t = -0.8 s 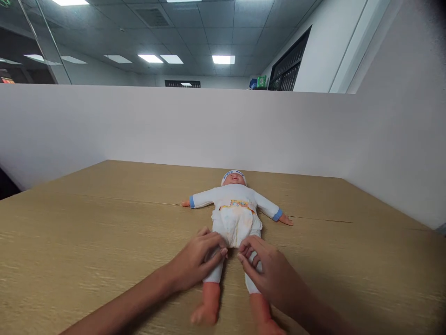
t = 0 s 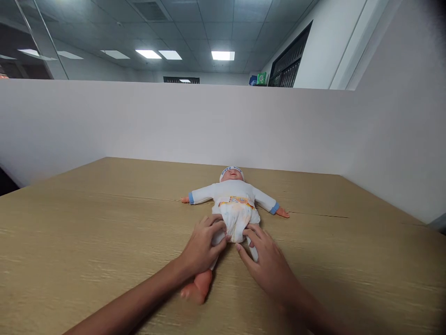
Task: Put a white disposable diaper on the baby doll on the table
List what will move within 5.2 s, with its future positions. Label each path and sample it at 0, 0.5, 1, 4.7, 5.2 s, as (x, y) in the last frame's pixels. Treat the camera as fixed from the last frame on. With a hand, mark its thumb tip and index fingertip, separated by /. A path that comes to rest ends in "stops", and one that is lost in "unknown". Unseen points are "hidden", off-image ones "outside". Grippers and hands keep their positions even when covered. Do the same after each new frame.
baby doll in white outfit: (233, 200) (233, 201) outside stops
left hand: (229, 237)/(228, 236) (228, 230)/(217, 221) (231, 221)/(226, 229) unknown
right hand: (241, 244)/(239, 241) (246, 232)/(253, 229) (248, 228)/(245, 235) unknown

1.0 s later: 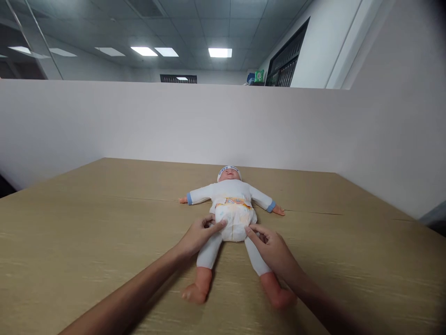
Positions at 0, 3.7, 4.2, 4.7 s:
baby doll in white outfit: (231, 200) (231, 200) (231, 200) outside

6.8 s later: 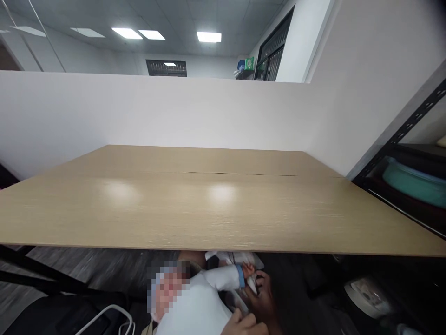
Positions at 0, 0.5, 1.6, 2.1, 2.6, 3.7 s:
baby doll in white outfit: (204, 302) (199, 302) hidden (183, 303) (222, 271) (221, 202)
white disposable diaper: (240, 265) (241, 270) (248, 276) (248, 266) hidden hidden
right hand: (247, 284)/(256, 276) (244, 277)/(249, 258) (258, 269)/(253, 260) (200, 301)/(186, 283) (250, 245)/(244, 225) (248, 195)/(247, 192)

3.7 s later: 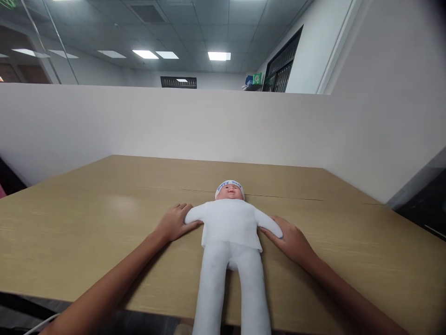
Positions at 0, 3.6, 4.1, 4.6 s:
baby doll in white outfit: (231, 233) (229, 188) stops
white disposable diaper: hidden (229, 297) (229, 303) (228, 308)
right hand: (265, 228)/(264, 222) (253, 314)/(248, 289) (283, 312)/(293, 285) (217, 302)/(213, 265)

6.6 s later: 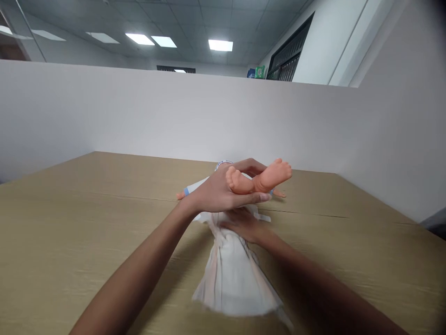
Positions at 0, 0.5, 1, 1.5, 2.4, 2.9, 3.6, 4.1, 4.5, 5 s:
baby doll in white outfit: (230, 191) (233, 193) (237, 202) (233, 198) (234, 202) stops
white disposable diaper: (232, 265) (234, 249) (237, 250) (237, 250) (236, 242) (234, 204) (233, 219) (233, 226) (233, 228) (235, 223)
left hand: (273, 200)/(271, 182) (275, 219)/(274, 198) (221, 261)/(233, 247) (198, 261)/(221, 255) (220, 245)/(223, 245) (229, 184)/(227, 186) (223, 187)/(221, 189) (257, 215)/(251, 202) (255, 216)/(248, 203) (250, 212)/(246, 192)
right hand: (222, 221)/(218, 204) (249, 218)/(246, 212) (273, 251)/(258, 240) (274, 260)/(257, 256) (263, 249)/(249, 242) unknown

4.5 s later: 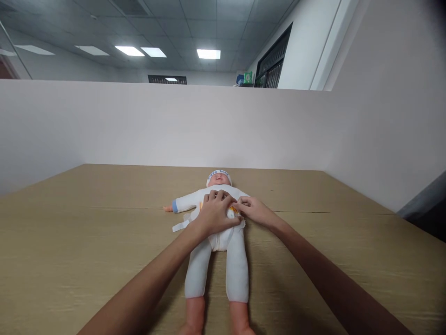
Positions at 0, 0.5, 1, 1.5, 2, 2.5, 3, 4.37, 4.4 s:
left hand: (240, 219)/(235, 206) (234, 215)/(231, 196) (188, 225)/(182, 225) (199, 202)/(186, 213) (210, 201)/(200, 212) (196, 201)/(186, 212) (216, 201)/(205, 212) (216, 261)/(211, 267) (216, 257)/(209, 262)
right hand: (234, 203)/(242, 212) (237, 228)/(232, 209) (217, 214)/(216, 212) (208, 213)/(213, 214) (203, 213)/(212, 214) (200, 219)/(201, 224) (204, 216)/(217, 215) (234, 257)/(232, 257) (234, 254)/(233, 254)

